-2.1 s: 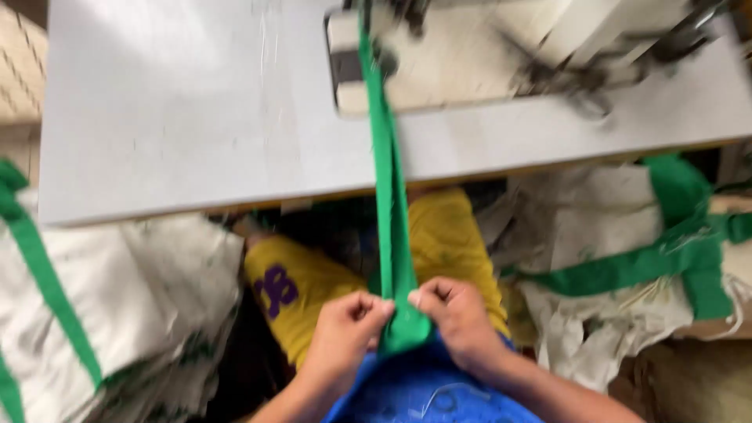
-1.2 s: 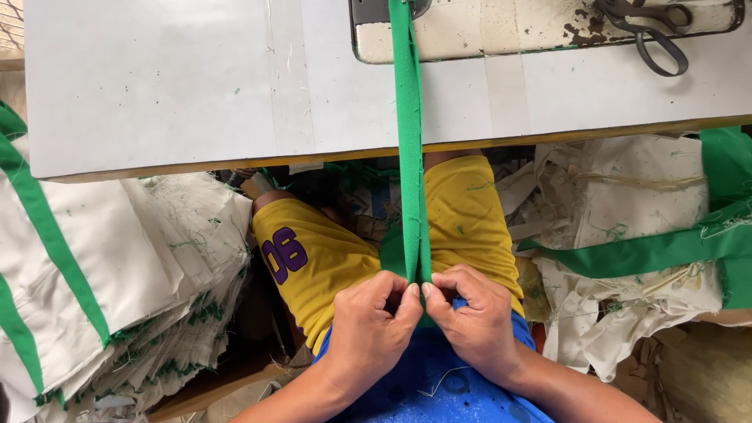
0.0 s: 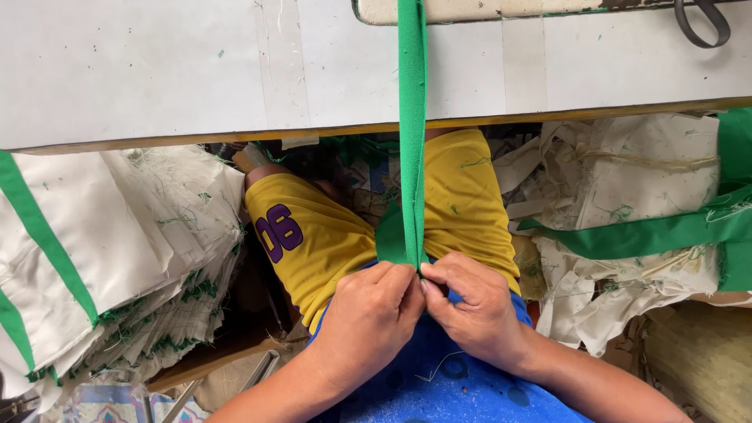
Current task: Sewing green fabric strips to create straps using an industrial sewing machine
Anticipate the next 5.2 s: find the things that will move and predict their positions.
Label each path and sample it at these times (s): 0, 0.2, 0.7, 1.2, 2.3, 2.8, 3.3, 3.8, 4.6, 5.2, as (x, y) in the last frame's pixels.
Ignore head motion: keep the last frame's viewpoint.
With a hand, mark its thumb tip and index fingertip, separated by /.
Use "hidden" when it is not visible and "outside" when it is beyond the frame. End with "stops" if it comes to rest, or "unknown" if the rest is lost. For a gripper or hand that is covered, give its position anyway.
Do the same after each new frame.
long green fabric strip: (412, 153) (407, 149) (412, 137) (426, 157) (422, 175) (424, 177) (415, 83) (412, 78) (419, 112) (414, 112)
left hand: (414, 279)/(397, 300) (410, 287)/(402, 298) (411, 290)/(401, 287) (415, 132)/(396, 143) (416, 135)/(406, 152) (429, 138)/(414, 155) (421, 173)/(406, 182) (424, 174)/(408, 181) (412, 42)/(399, 49) (399, 48)/(404, 10)
right hand: (425, 281)/(420, 270) (422, 299)/(409, 271) (423, 274)/(399, 254) (437, 267)/(421, 261) (445, 251)/(448, 264) (439, 260)/(431, 251) (436, 258)/(426, 250) (432, 261)/(418, 257) (438, 259)/(426, 253) (433, 258)/(427, 252)

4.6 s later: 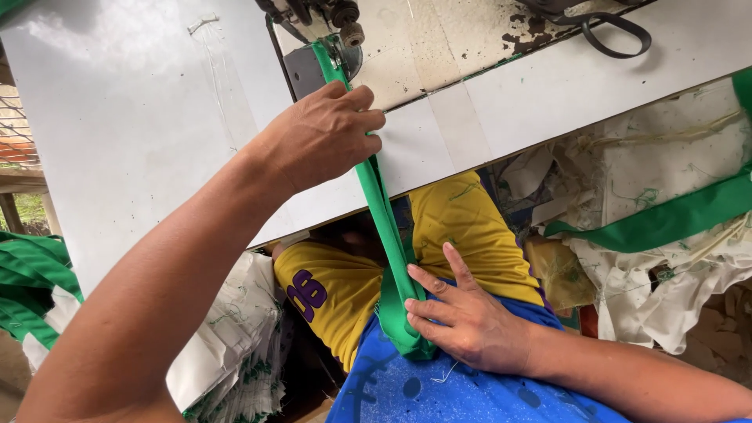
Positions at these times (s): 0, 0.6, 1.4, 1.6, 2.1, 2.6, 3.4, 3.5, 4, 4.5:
long green fabric strip: (376, 200) (374, 197) (372, 216) (370, 211) (378, 217) (377, 223) (382, 223) (385, 226) (371, 198) (369, 204)
left hand: (358, 140)/(349, 151) (353, 142)/(351, 107) (371, 175)/(367, 182) (371, 178)/(356, 116) (372, 194)/(362, 156) (364, 197)/(372, 187) (385, 203)/(369, 177) (386, 202)/(370, 169) (381, 202)/(368, 174) (371, 178)/(361, 162)
right hand: (422, 326)/(413, 321) (415, 328)/(412, 320) (402, 334)/(400, 327) (408, 337)/(401, 331) (417, 329)/(407, 322) (430, 336)/(410, 328) (420, 329)/(409, 322) (418, 332)/(406, 321) (419, 337)/(404, 326) (405, 304)/(392, 295)

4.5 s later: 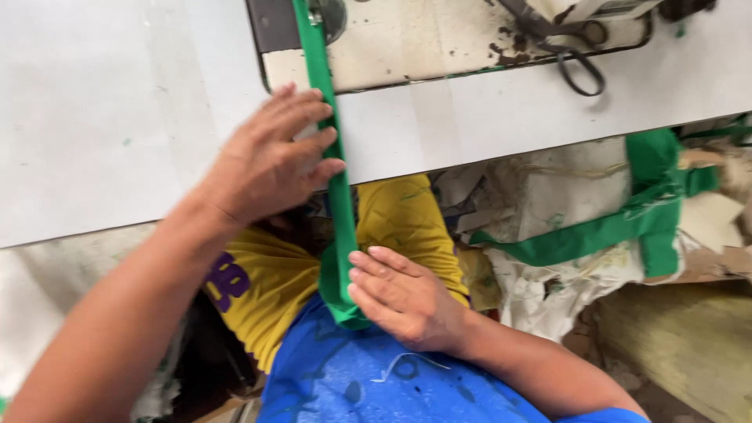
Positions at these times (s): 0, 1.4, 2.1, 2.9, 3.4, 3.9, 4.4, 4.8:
long green fabric strip: (338, 188) (327, 110) (320, 82) (320, 82) (324, 80) (326, 59) (340, 168) (330, 143)
left hand: (343, 160)/(334, 139) (319, 138)/(328, 126) (314, 104)/(323, 91) (279, 28)/outside (270, 2)/outside (268, 4)/outside (315, 223)/(292, 190) unknown
right hand: (365, 303)/(351, 291) (340, 180)/(333, 172) (324, 117)/(329, 114) (322, 66)/(314, 53) (326, 65)/(304, 56) (363, 232)/(375, 196) (353, 284)/(348, 273) (366, 241)/(366, 225)

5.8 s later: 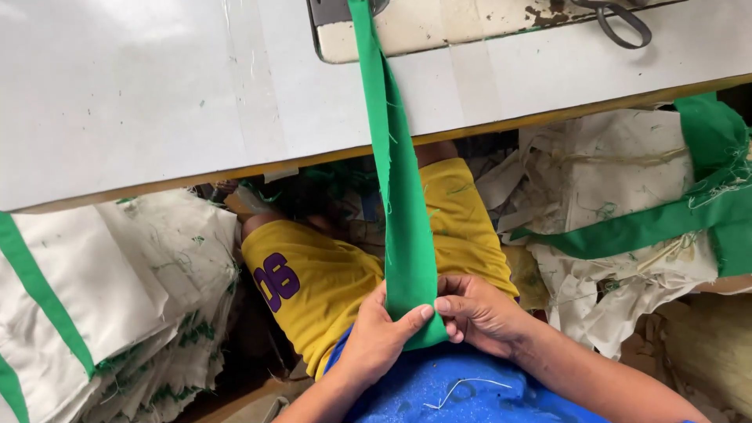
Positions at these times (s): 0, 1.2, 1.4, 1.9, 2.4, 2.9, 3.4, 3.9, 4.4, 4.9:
long green fabric strip: (398, 176) (402, 187) (400, 184) (398, 189) (396, 188) (398, 156) (398, 121) (397, 121) (405, 160) (403, 160)
left hand: (431, 306)/(426, 291) (419, 315)/(407, 345) (423, 318)/(408, 346) (427, 322)/(419, 306) (422, 323)/(408, 307) (414, 324)/(410, 320) (413, 198)/(391, 208) (413, 193)/(400, 203) (419, 222)/(419, 215) (424, 224)/(423, 228)
right hand: (434, 303)/(437, 300) (435, 312)/(444, 314) (432, 318)/(435, 311) (432, 323)/(426, 305) (454, 339)/(408, 317) (435, 321)/(427, 314) (433, 305)/(418, 298) (445, 297)/(441, 291) (457, 305)/(438, 295) (456, 300)/(444, 292)

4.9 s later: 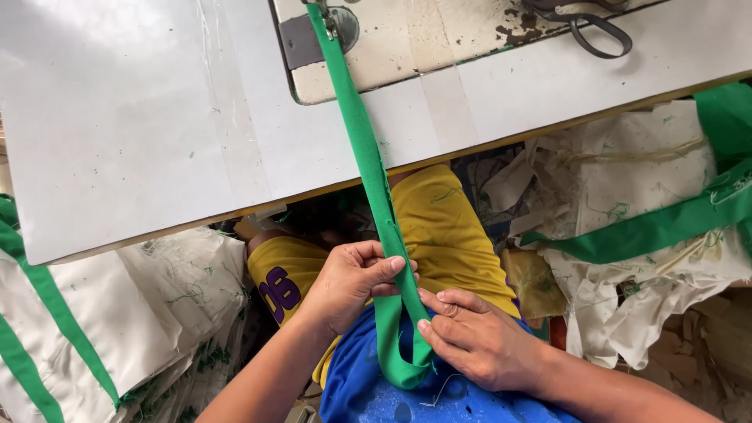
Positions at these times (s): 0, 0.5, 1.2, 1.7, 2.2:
long green fabric strip: (380, 200) (377, 208) (377, 204) (376, 200) (373, 186)
left hand: (404, 261)/(405, 263) (407, 275)/(397, 265) (375, 168)/(354, 176) (366, 177)/(362, 176) (373, 201)/(350, 202)
right hand: (435, 338)/(425, 329) (420, 343)/(406, 336) (415, 344)/(401, 333) (412, 330)/(403, 322) (411, 340)/(396, 331)

